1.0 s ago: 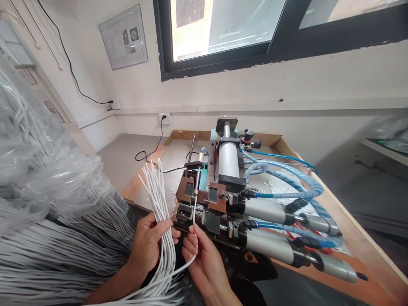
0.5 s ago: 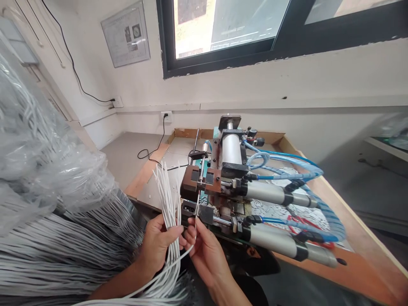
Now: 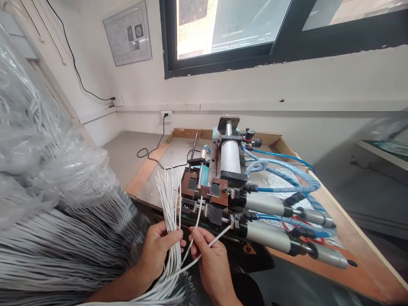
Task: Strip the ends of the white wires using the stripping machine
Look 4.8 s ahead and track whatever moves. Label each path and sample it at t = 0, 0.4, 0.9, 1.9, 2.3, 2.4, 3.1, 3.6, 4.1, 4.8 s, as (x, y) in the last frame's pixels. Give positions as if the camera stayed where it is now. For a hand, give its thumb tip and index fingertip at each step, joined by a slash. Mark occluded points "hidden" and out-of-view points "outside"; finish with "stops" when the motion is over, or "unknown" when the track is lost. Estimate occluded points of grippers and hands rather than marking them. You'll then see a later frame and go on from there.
bundle of white wires: (173, 257) (172, 256) (175, 264) (171, 269) (170, 262) (170, 262) (173, 262) (172, 267) (173, 264) (175, 267)
left hand: (182, 231)/(182, 233) (180, 228)/(179, 231) (185, 242)/(186, 242) (180, 242)/(180, 240) (176, 233)/(174, 225) (177, 235)/(173, 226) (176, 233)/(178, 229) (183, 245)/(181, 241) (178, 236)/(180, 233) (183, 244)/(185, 241)
right hand: (193, 228)/(190, 229) (194, 217)/(190, 220) (192, 220)/(187, 226) (189, 232)/(186, 235) (194, 226)/(196, 235) (194, 225)/(195, 235) (194, 225)/(190, 229) (188, 226)/(182, 227) (193, 225)/(191, 230) (188, 225)/(185, 228)

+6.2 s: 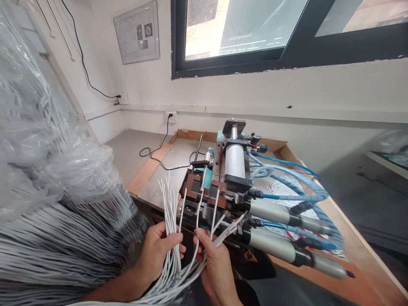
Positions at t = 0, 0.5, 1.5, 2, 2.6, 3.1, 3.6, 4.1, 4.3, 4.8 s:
bundle of white wires: (176, 269) (177, 266) (178, 265) (180, 265) (178, 266) (179, 268) (180, 273) (179, 276) (181, 275) (183, 273)
left hand: (182, 234)/(181, 233) (180, 229)/(180, 229) (182, 222)/(181, 220) (185, 228)/(182, 224) (182, 224)/(183, 222) (188, 240)/(188, 240) (184, 233)/(184, 234) (183, 233)/(184, 237) (183, 231)/(184, 234) (182, 233)/(184, 232)
right hand: (197, 226)/(197, 236) (196, 228)/(195, 232) (198, 227)/(195, 229) (193, 222)/(188, 222) (198, 221)/(197, 224) (193, 226)/(190, 233) (194, 233)/(192, 237) (196, 234)/(194, 240) (197, 231)/(198, 244) (194, 230)/(192, 232)

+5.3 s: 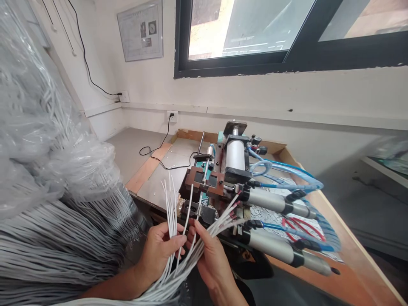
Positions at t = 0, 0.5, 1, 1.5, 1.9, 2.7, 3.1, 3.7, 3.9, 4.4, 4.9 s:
bundle of white wires: (182, 269) (183, 271) (182, 271) (184, 270) (184, 265) (185, 277) (186, 280) (189, 276) stops
left hand: (185, 237)/(185, 234) (176, 228)/(181, 223) (186, 245)/(188, 243) (171, 228)/(176, 220) (182, 247)/(189, 252) (177, 252)/(184, 242) (182, 255)/(186, 250) (182, 255)/(186, 252) (182, 256)/(186, 254) (187, 268)/(192, 269) (182, 256)/(189, 258)
right hand: (195, 221)/(191, 222) (199, 220)/(196, 224) (195, 225)/(191, 224) (197, 222)/(197, 229) (193, 225)/(189, 228) (192, 234)/(186, 233) (195, 241)/(193, 239) (198, 241)/(194, 238) (196, 239)/(193, 239) stops

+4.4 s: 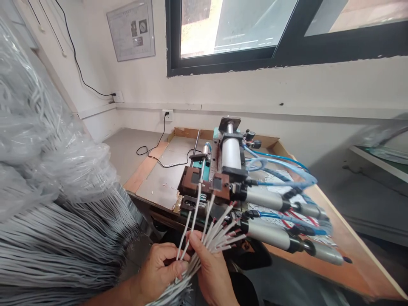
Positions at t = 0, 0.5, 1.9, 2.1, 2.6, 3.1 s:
bundle of white wires: (189, 269) (189, 271) (199, 237) (199, 237) (193, 244) (211, 259)
left hand: (187, 262)/(192, 264) (182, 251)/(189, 253) (199, 242)/(201, 245) (200, 243)/(201, 245) (193, 234)/(193, 224) (210, 276)/(211, 279)
right hand: (193, 234)/(192, 235) (194, 232)/(193, 234) (198, 212)/(198, 218) (199, 212)/(199, 219) (198, 215)/(197, 218) (218, 232)/(211, 231)

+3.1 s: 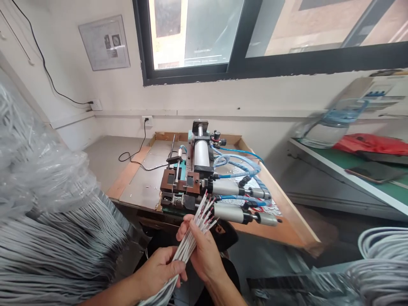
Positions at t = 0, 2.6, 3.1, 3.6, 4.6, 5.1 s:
bundle of white wires: (186, 248) (157, 210) (152, 215) (156, 255) (167, 255) (169, 255)
left hand: (185, 263)/(188, 268) (159, 199)/(163, 203) (159, 204)/(160, 207) (173, 259)/(172, 264) (183, 262)/(180, 272) (185, 263)/(181, 273)

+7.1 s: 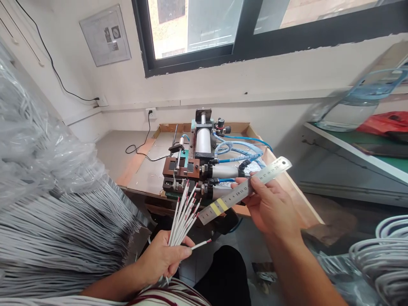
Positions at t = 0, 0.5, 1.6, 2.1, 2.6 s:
steel ruler with yellow tape: (245, 190) (244, 193) (252, 190) (250, 187) (254, 189)
right hand: (251, 175)/(251, 175) (251, 178)/(249, 176) (259, 175)/(259, 175) (259, 169)/(258, 169) (263, 171)/(263, 171)

